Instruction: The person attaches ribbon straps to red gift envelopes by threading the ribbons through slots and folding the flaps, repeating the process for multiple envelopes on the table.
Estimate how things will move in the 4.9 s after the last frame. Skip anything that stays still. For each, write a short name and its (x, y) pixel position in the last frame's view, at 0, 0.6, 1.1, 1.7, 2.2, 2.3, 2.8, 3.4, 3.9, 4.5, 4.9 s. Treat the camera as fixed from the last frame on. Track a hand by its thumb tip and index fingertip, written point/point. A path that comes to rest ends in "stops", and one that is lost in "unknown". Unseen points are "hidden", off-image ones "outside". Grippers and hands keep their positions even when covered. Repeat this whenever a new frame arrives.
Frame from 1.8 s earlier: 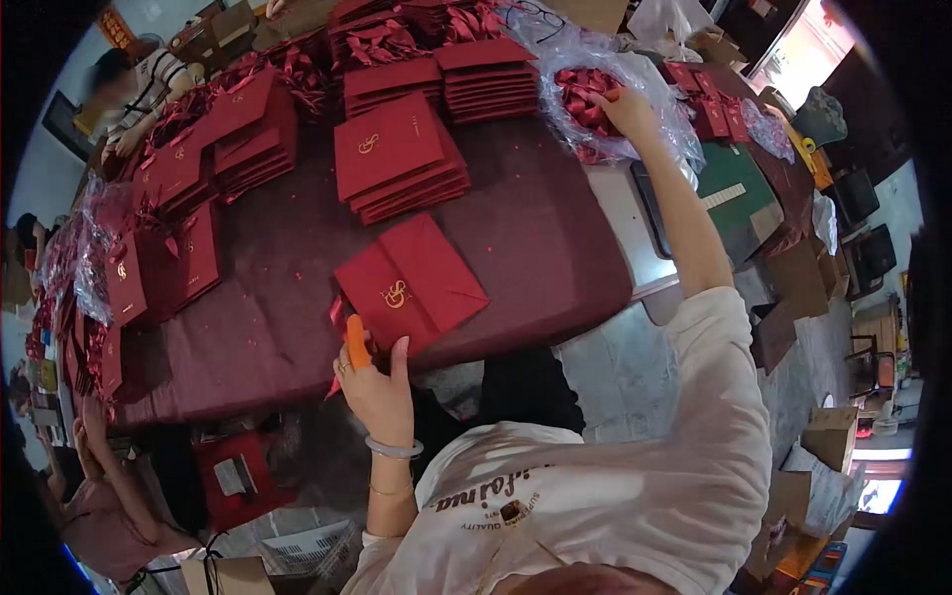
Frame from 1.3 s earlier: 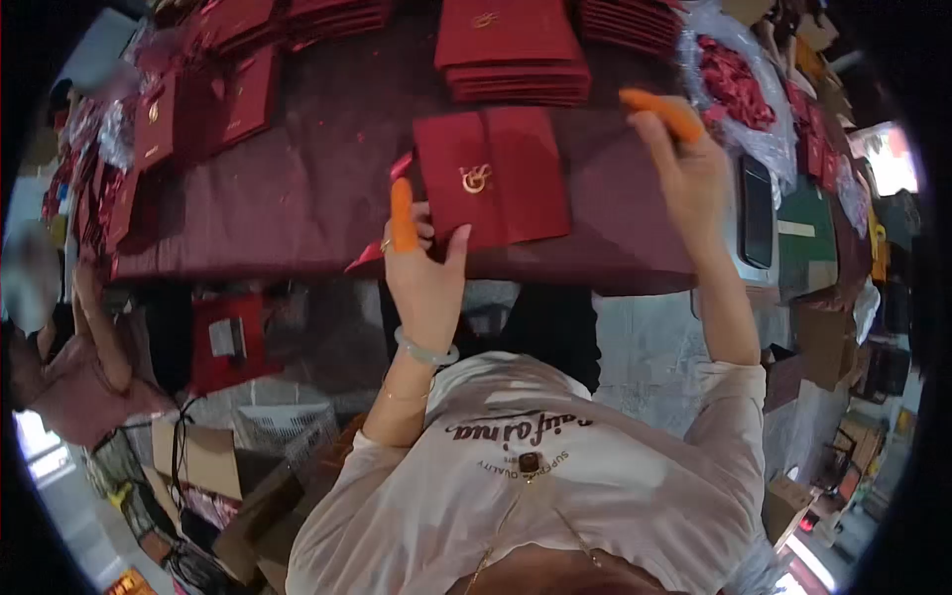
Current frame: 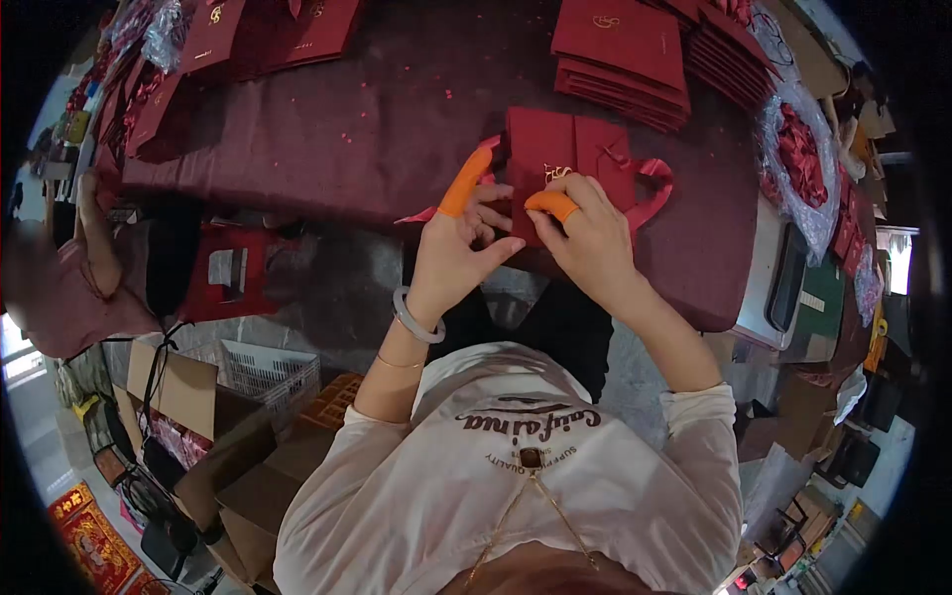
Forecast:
red gift envelope with gold logo: (568, 176) (580, 191) (583, 191) (574, 186) (568, 190) (571, 198) (563, 210) (570, 210) stops
red satin ribbon: (654, 181) (667, 188) (676, 182) (545, 212) (581, 221) (586, 230) (546, 228) (545, 231) (543, 232) (583, 224) (582, 213)
left hand: (521, 249)/(485, 157) (518, 244)/(518, 174) (525, 224)/(534, 210) (408, 221)/(395, 194) (536, 168)/(492, 139) (535, 190)/(496, 158) (515, 177)/(502, 144) (525, 186)/(500, 136) (525, 188)/(502, 138) (502, 193)/(504, 153) (501, 178)/(498, 153)
right hand: (538, 219)/(540, 205) (561, 218)/(551, 203) (585, 200)/(587, 170) (574, 209)/(586, 182) (669, 202)/(670, 195) (675, 189)/(667, 173) (551, 160)/(547, 146) (544, 164)/(546, 152) (542, 176)/(544, 164) (545, 164)/(539, 153) (575, 140)/(553, 129)

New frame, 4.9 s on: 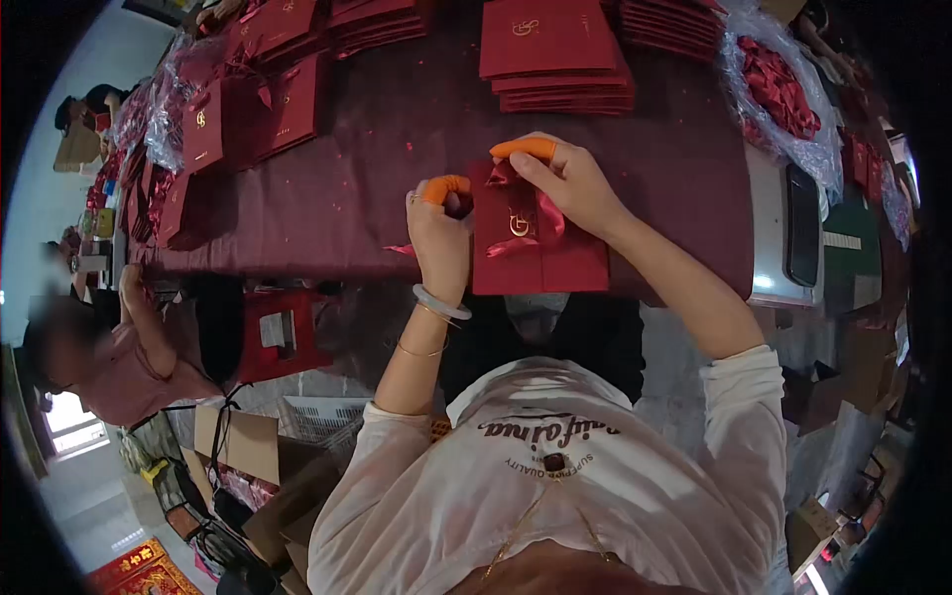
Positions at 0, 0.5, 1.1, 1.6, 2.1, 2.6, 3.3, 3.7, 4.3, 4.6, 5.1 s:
red gift envelope with gold logo: (538, 228) (537, 233) (534, 235) (529, 234) (526, 228) (515, 231) (358, 210) (282, 106) (280, 106) (277, 114) (277, 114)
red satin ribbon: (550, 223) (541, 229) (492, 230) (477, 227) (481, 225) (478, 234) (361, 79) hidden hidden hidden hidden
left hand: (472, 210)/(461, 189) (443, 207)/(440, 198) (416, 261)/(401, 233) (431, 271)/(423, 259) (422, 250)/(399, 220) (365, 266)/(342, 248) (333, 268)/(289, 236) (280, 130)/(239, 129) (326, 109)/(300, 92) (526, 95)/(497, 45) (508, 62)/(502, 39)
right hand: (516, 157)/(499, 153) (525, 148)/(510, 133) (505, 185)/(499, 165) (505, 221)/(484, 182) (509, 214)/(482, 176) (538, 293)/(484, 272) (486, 201)/(484, 169) (505, 203)/(493, 174) (499, 210)/(486, 184) (521, 228)/(513, 203) (806, 96)/(809, 83)

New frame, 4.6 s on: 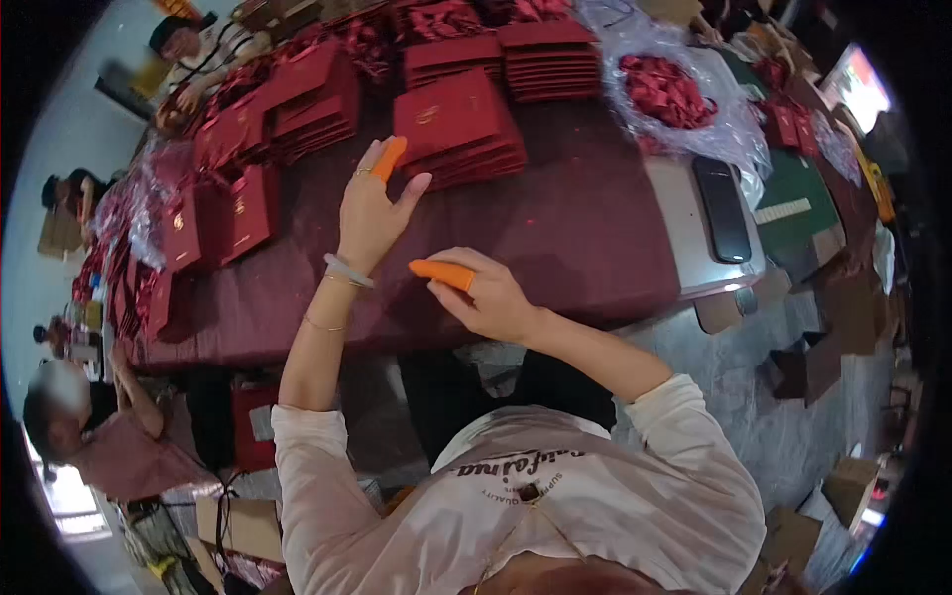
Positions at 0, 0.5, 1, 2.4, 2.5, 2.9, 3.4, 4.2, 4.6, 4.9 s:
red gift envelope with gold logo: (445, 116) (443, 118) (466, 268) (458, 271) (454, 272) (467, 271) (477, 273) (471, 262) stops
red satin ribbon: hidden hidden (661, 69) (521, 225) (514, 226) (495, 245) (506, 251) (495, 238) stops
left hand: (425, 177)/(398, 140) (407, 153)/(400, 134) (433, 335)/(399, 306) (422, 310)/(397, 286) (425, 311)/(401, 288) (444, 341)/(420, 291) (446, 341)/(422, 292) (444, 338)/(406, 293) (435, 332)/(408, 291) (416, 328)/(409, 291)
right hand: (435, 287)/(424, 267) (681, 85)/(682, 72) (665, 50)/(665, 45) (473, 262)/(461, 254) (461, 276)/(453, 264) (444, 305)/(436, 294) (462, 315)/(452, 304) (451, 320)/(449, 313) (445, 322)/(441, 311) (452, 316)/(442, 305)

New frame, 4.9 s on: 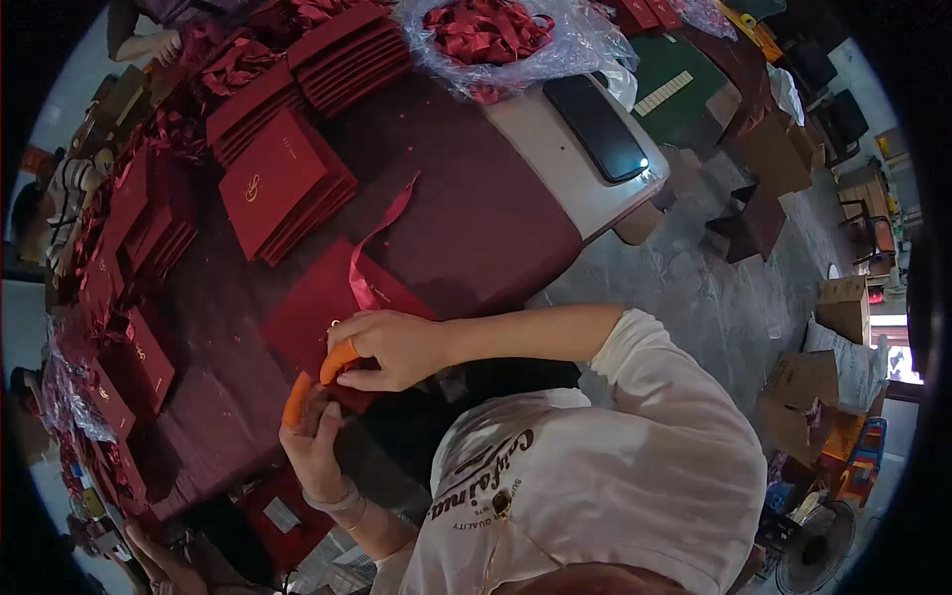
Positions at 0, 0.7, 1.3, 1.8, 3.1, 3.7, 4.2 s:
red gift envelope with gold logo: (345, 317) (352, 318) (340, 326) (358, 316) (357, 339) stops
red satin ribbon: (360, 272) (363, 256) (349, 363) (373, 314) (365, 373) stops
left hand: (330, 406)/(307, 373) (321, 391)/(311, 355) (271, 412)/(253, 400) (332, 346)/(303, 353) (321, 374)/(284, 356) (328, 369)/(280, 357) (332, 371)/(287, 360)
right hand: (352, 383)/(338, 377) (336, 384)/(310, 336) (344, 339)/(329, 307) (372, 237)/(404, 225) (311, 341)/(307, 334) (331, 341)/(314, 336) (314, 348)/(299, 348)

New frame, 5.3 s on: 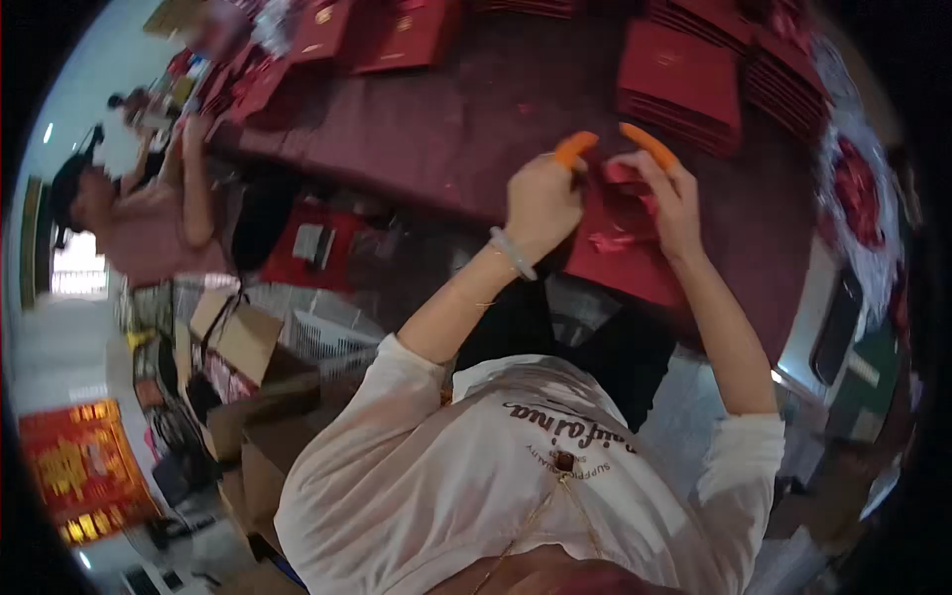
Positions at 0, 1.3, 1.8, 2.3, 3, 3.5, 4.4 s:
red gift envelope with gold logo: (628, 234) (626, 229) (623, 234) (623, 235) (657, 234) (622, 164) (601, 200)
red satin ribbon: (625, 223) (587, 221) (581, 230) (584, 240) (531, 191) (526, 167) (519, 159)
red satin ribbon: hidden hidden hidden hidden hidden (868, 214) (611, 282)
left hand: (575, 182)/(586, 145) (443, 158)/(431, 141) (531, 296)/(550, 289) (559, 237)/(541, 193) (580, 242)/(601, 227) (572, 218)/(551, 180) (547, 261)/(550, 220)
right hand: (642, 157)/(623, 134) (623, 156)/(611, 137) (620, 158)/(607, 141) (587, 208)/(574, 171) (713, 134)/(707, 90) (872, 234)/(871, 211) (606, 202)/(599, 186)

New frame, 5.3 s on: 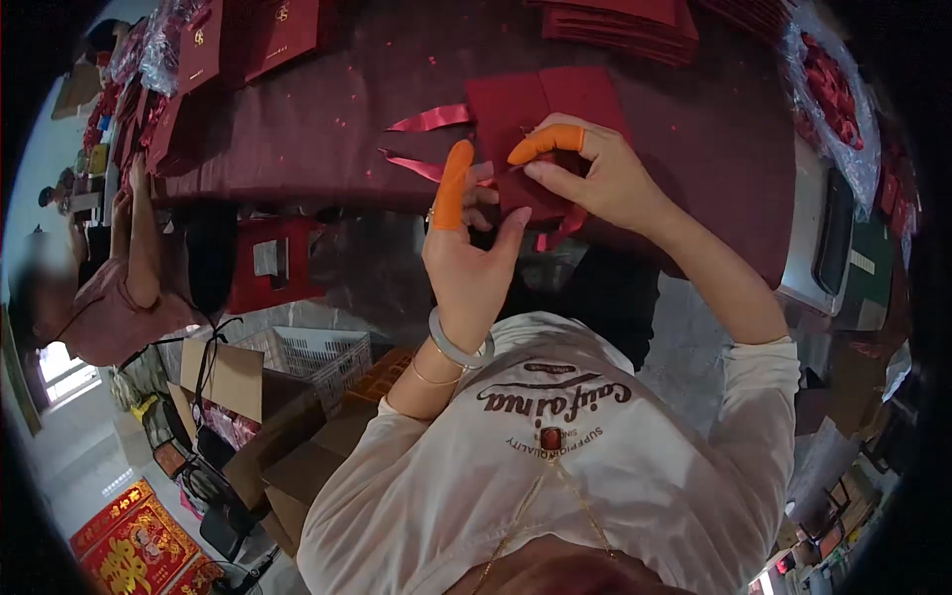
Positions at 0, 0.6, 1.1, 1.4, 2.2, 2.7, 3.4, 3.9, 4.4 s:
red satin ribbon: (565, 226) (558, 235) (540, 240) (546, 232) (558, 230) (562, 202) (562, 214) (522, 212) (522, 212)
left hand: (519, 212)/(467, 154) (526, 214)/(464, 155) (526, 223)/(481, 174) (529, 216)/(471, 152) (531, 216)/(474, 153) (508, 208)/(489, 147) (496, 202)/(503, 177) (413, 238)/(390, 200) (472, 163)/(441, 126)
right hand: (535, 171)/(520, 156) (542, 187)/(528, 171) (539, 207)/(529, 193) (544, 185)/(536, 170) (541, 186)/(537, 175) (566, 137)/(542, 128) (559, 133)/(536, 126) (552, 139)/(534, 130) (552, 286)/(556, 244)

